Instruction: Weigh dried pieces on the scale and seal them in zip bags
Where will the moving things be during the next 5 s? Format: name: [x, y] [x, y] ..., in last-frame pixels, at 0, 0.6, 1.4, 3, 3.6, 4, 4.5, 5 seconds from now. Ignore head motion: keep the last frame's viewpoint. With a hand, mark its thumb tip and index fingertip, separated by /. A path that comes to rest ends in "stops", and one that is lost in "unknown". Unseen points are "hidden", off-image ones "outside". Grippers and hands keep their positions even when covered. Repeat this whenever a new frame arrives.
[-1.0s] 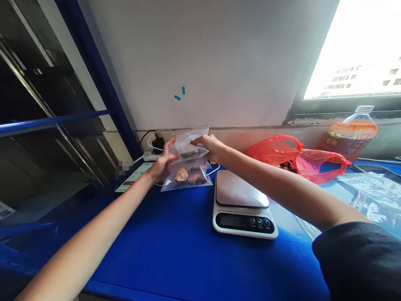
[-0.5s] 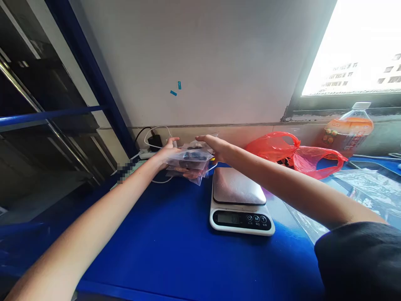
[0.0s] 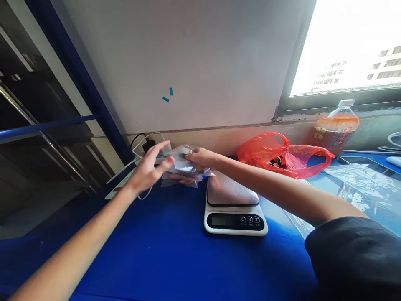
small oblong dried piece: hidden hidden hidden hidden hidden [302, 153] [240, 182] hidden
pointed tan dried piece: hidden hidden hidden hidden hidden [297, 153] [235, 182] [244, 193]
tan and black dried piece: hidden hidden hidden hidden hidden [310, 160] [248, 187] [260, 195]
left hand: [174, 156]/[173, 145] [181, 175]/[184, 165] [181, 175]/[181, 160] [195, 192]/[198, 179] [195, 195]/[198, 181] [195, 195]/[198, 180] [206, 187]/[211, 174] [257, 205]/[266, 198]
right hand: [184, 157]/[187, 160] [200, 150]/[203, 156] [182, 189]/[182, 171] [263, 144]/[269, 149] [279, 143]/[274, 141] [303, 154]/[300, 154] [242, 180]/[231, 177] [261, 211]/[251, 210]

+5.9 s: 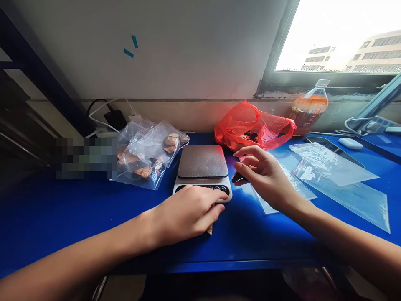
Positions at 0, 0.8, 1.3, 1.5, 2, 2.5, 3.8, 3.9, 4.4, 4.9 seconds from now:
pointed tan dried piece: [210, 228] [209, 234] [210, 239] [206, 233] [208, 218] [208, 220] [189, 195] [187, 192] [188, 192] [185, 182]
tan and black dried piece: [239, 177] [237, 173] [233, 175] [232, 172] [231, 181] [254, 131] [245, 160] [245, 160] [245, 161] [243, 177]
left hand: [222, 206]/[231, 207] [223, 210]/[227, 193] [224, 212]/[231, 193] [225, 212]/[231, 201] [227, 196]/[228, 188] [230, 198]/[231, 194] [210, 173]/[211, 171] [207, 171]/[209, 169] [207, 172]/[209, 170] [204, 164]/[204, 164]
right hand: [233, 163]/[236, 158] [235, 157]/[232, 167] [229, 167]/[230, 169] [230, 166]/[232, 170] [226, 175]/[226, 180] [253, 117]/[252, 121] [246, 151]/[255, 150] [246, 151]/[257, 153] [245, 151]/[256, 153] [249, 162]/[262, 161]

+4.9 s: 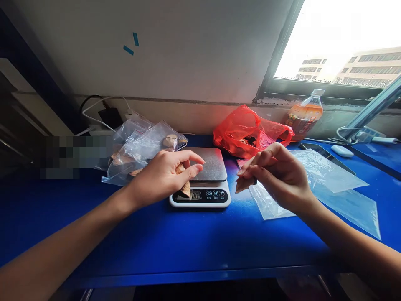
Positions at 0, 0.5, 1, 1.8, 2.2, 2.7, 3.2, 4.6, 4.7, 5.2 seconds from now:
pointed tan dried piece: [185, 186] [187, 169] [200, 172] stops
tan and black dried piece: [244, 183] [241, 186] [235, 188] [215, 210] [227, 252] [215, 263] [215, 262] [215, 230] [215, 229] [216, 218]
left hand: [204, 168]/[204, 167] [203, 169]/[201, 148] [229, 193]/[230, 185] [237, 186]/[225, 206] [257, 219]/[230, 240] [249, 230]/[221, 254] [249, 235]/[217, 252] [241, 205]/[227, 220] [240, 203]/[225, 217] [234, 203]/[217, 212]
right hand: [251, 168]/[263, 167] [238, 175]/[240, 179] [231, 175]/[229, 184] [221, 196]/[238, 211] [242, 236]/[255, 247] [228, 257]/[248, 264] [230, 257]/[243, 265] [228, 199]/[237, 228] [228, 194]/[235, 226] [223, 192]/[227, 216]

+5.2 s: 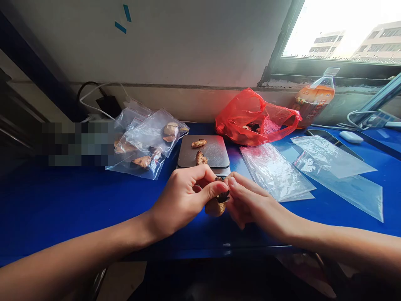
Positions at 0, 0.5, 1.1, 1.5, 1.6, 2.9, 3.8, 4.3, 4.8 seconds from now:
tan and black dried piece: [217, 201] [227, 194] [225, 191] [225, 187] [225, 187] [229, 192] [199, 137] [197, 140] [197, 140]
left hand: [236, 187]/[219, 196] [237, 194]/[227, 201] [231, 192]/[227, 195] [229, 190]/[225, 193] [230, 191]/[225, 194] [217, 185]/[227, 193] [187, 143]/[195, 138] [186, 145]/[191, 138] [174, 138]/[174, 139]
right hand: [225, 177]/[228, 200] [228, 173]/[229, 194] [231, 176]/[232, 187] [232, 174]/[226, 189] [233, 173]/[227, 188] [227, 175]/[237, 193] [248, 147]/[246, 159] [249, 145]/[247, 157] [286, 116]/[286, 133]

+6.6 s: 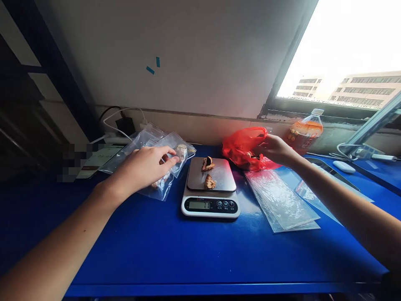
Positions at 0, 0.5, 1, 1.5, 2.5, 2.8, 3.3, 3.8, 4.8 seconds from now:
small dark dried piece: hidden hidden hidden hidden [229, 181] [220, 180] stops
empty clear zip bag: [281, 198] [281, 198] [281, 198] [281, 198] [281, 198] [281, 198] [281, 198] [285, 204] [273, 280]
left hand: [178, 159]/[176, 159] [180, 161]/[178, 160] [187, 172]/[187, 164] [188, 175]/[189, 167] [181, 167]/[183, 160] [176, 161]/[178, 153] [179, 164]/[181, 156] [173, 156]/[178, 150] outside
right hand: [251, 148]/[252, 149] [238, 151]/[237, 153] unknown

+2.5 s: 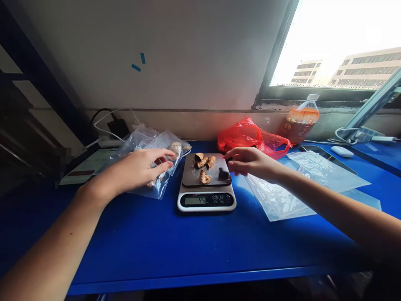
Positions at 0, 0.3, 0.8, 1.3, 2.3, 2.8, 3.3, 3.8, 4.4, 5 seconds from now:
small dark dried piece: [223, 175] [214, 175] [214, 175] [214, 175] [214, 175] [214, 175] [214, 175] [230, 171] [254, 149] hidden
empty clear zip bag: [280, 195] [280, 195] [280, 195] [278, 194] [264, 269] [267, 280] [274, 267] [271, 257] [265, 250] [273, 250]
left hand: [174, 164]/[176, 157] [167, 159]/[170, 151] [171, 162]/[174, 154] [163, 154]/[169, 148] outside [225, 250]/[239, 260] [233, 263]/[230, 264] [229, 256]/[224, 264] [226, 259]/[218, 268] [223, 250]/[221, 259]
right hand: [228, 164]/[226, 163] [252, 170]/[246, 169] [259, 170]/[248, 167] [254, 166]/[252, 169] unknown

